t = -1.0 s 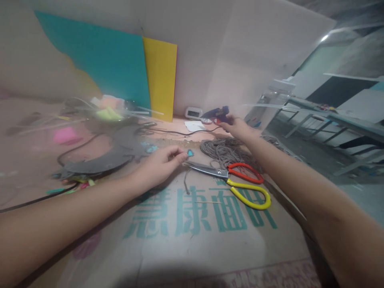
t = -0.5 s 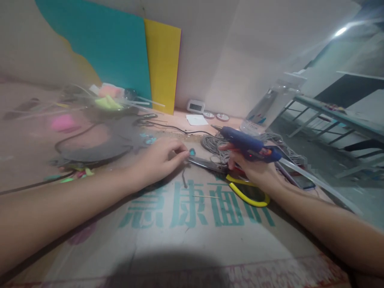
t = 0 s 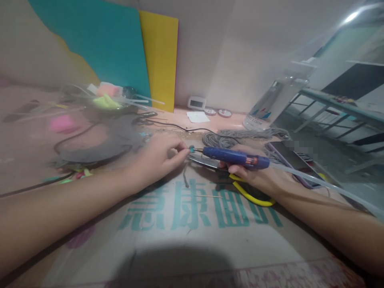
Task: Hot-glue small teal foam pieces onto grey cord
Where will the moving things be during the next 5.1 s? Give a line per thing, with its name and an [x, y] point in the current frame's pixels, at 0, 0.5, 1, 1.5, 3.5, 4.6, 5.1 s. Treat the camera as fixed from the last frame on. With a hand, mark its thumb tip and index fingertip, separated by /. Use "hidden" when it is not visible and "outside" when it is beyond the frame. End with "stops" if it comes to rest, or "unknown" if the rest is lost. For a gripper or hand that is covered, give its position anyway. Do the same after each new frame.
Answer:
blue hot glue gun: [236, 158] [235, 157] [235, 156] [235, 156] [235, 156] [223, 106] [212, 112]
right hand: [223, 166]/[226, 165] [222, 163]/[228, 165] [223, 161]/[229, 163] [222, 163]/[231, 164] [228, 161]/[232, 162] [217, 115]/[220, 118] [212, 120]/[217, 119]

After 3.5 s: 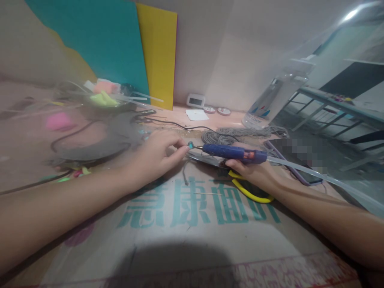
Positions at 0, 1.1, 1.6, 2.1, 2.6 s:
blue hot glue gun: [234, 154] [222, 104] [212, 110] stops
left hand: [188, 148]/[184, 154] [190, 151]/[185, 158] [188, 142]/[179, 152] [188, 140]/[180, 151] [189, 144]/[184, 154]
right hand: [227, 158]/[232, 160] [216, 113]/[219, 116] [212, 118]/[216, 118] [200, 157]/[199, 157] [213, 191]/[211, 197]

